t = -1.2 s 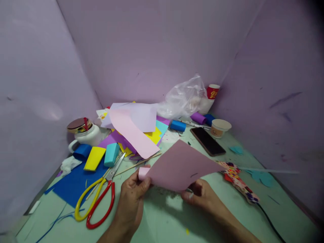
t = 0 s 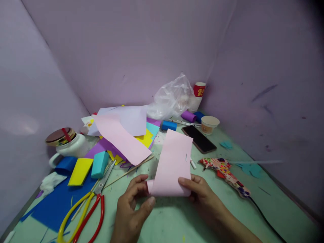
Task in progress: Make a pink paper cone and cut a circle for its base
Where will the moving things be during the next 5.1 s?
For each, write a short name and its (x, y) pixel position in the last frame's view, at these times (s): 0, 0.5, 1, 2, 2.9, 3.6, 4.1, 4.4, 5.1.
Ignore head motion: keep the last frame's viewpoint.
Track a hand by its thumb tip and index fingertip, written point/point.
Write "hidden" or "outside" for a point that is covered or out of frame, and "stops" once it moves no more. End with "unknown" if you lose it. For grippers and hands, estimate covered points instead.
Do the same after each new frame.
pink paper strip rolled into a cone: (171, 169) (170, 171) (172, 167) (166, 177) (166, 177) (167, 177) (172, 196) (170, 190) (169, 167)
right hand: (178, 179)/(176, 183) (179, 182)/(171, 183) (181, 176)/(176, 179) (173, 183)/(175, 184) (173, 187)/(176, 190) (174, 191)/(178, 191) (181, 196)/(178, 193) (176, 193)/(171, 184) (177, 184)/(175, 184)

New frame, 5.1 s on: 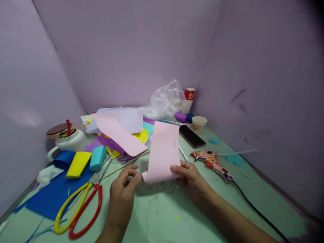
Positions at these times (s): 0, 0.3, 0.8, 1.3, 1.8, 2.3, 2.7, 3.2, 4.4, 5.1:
pink paper strip rolled into a cone: (164, 155) (159, 160) (157, 163) (157, 165) (158, 161) (166, 151) (161, 159) (164, 155) (160, 177) (164, 172)
left hand: (140, 172)/(139, 179) (153, 176)/(151, 169) (154, 174)/(156, 170) (156, 175)/(157, 169) (155, 173)/(158, 169) (138, 166)/(149, 172) (143, 169)/(148, 173) (151, 173)/(150, 172) (154, 174)/(152, 166) (158, 174)/(149, 160)
right hand: (170, 168)/(169, 170) (170, 175)/(168, 175) (172, 173)/(170, 174) (173, 171)/(174, 176) (169, 173)/(166, 157) (179, 159)/(176, 153) (173, 159)/(169, 157) (175, 162)/(171, 155) (172, 192)/(171, 170) (171, 188)/(172, 168)

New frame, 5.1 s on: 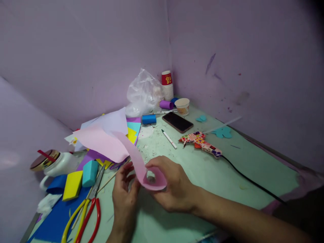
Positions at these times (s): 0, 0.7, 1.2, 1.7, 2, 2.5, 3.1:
pink paper strip rolled into a cone: (144, 172) (133, 160) (129, 163) (134, 162) (132, 172) (133, 175) (105, 184)
left hand: (141, 176)/(132, 164) (126, 179)/(121, 162) (119, 173)/(128, 158) (101, 184)/(109, 164) (98, 194)/(107, 177) (117, 198)/(120, 206) (109, 185)/(105, 188)
right hand: (152, 187)/(146, 168) (158, 163)/(163, 157) (142, 194)/(138, 176) (148, 183)/(148, 176) (148, 189)/(147, 180) (147, 196)/(148, 187) (154, 167)/(151, 161)

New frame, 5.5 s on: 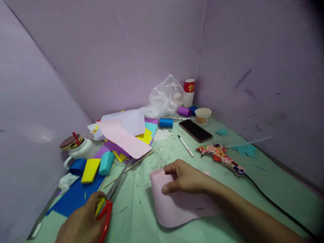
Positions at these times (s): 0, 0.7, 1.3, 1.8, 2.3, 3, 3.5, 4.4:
pink paper strip rolled into a cone: (177, 201) (166, 192) (157, 198) (164, 191) (161, 153) (178, 140) (184, 133) (175, 138)
red and yellow scissors: (107, 201) (125, 177) (120, 174) (169, 192) (113, 173) (139, 180) (152, 187) (156, 187)
left hand: (105, 208)/(104, 203) (140, 165)/(136, 163) (140, 172)/(134, 161) (162, 188)/(178, 181) (128, 159)/(119, 159) (148, 175)/(147, 167) (156, 191)/(158, 179) (156, 192)/(163, 180)
right hand: (163, 193)/(169, 186) (162, 166)/(162, 152) (179, 150)/(174, 153) (170, 203)/(166, 190) (178, 177)/(174, 162) (197, 155)/(186, 139) (203, 151)/(192, 132) (192, 161)/(182, 142)

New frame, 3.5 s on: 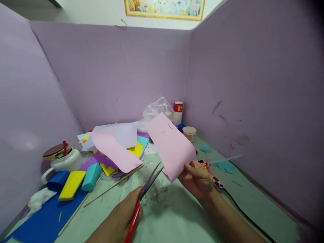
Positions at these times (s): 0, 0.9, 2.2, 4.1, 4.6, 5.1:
pink paper strip rolled into a cone: (171, 146) (164, 151) (163, 150) (156, 151) (153, 152) (153, 152)
left hand: (142, 205)/(145, 193) (142, 206)/(150, 193) (138, 214)/(150, 192) (140, 207)/(149, 199) (140, 207)/(150, 195) (142, 206)/(152, 192)
right hand: (186, 163)/(179, 146) (176, 171)/(169, 155) (175, 170)/(169, 153) (172, 172)/(167, 156) (168, 177)/(162, 161) (168, 175)/(163, 160)

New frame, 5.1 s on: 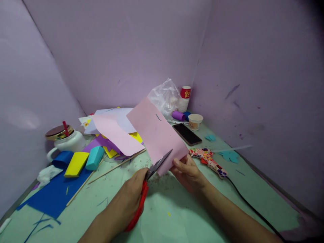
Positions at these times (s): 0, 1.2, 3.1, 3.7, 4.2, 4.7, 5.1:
pink paper strip rolled into a cone: (157, 136) (157, 140) (161, 162) (166, 164) (163, 168) (161, 174) (150, 170)
red and yellow scissors: (145, 181) (146, 179) hidden (111, 159) (96, 166) (95, 175) (95, 175)
pink paper offcut with pen mark: hidden hidden (145, 147) (140, 141) stops
left hand: (144, 187)/(154, 175) (144, 188)/(147, 157) unknown
right hand: (173, 160)/(167, 146) (171, 162)/(165, 148) (162, 165)/(158, 152) (163, 175)/(161, 155) (169, 183)/(162, 161) (160, 187)/(159, 166) (166, 175)/(169, 154)

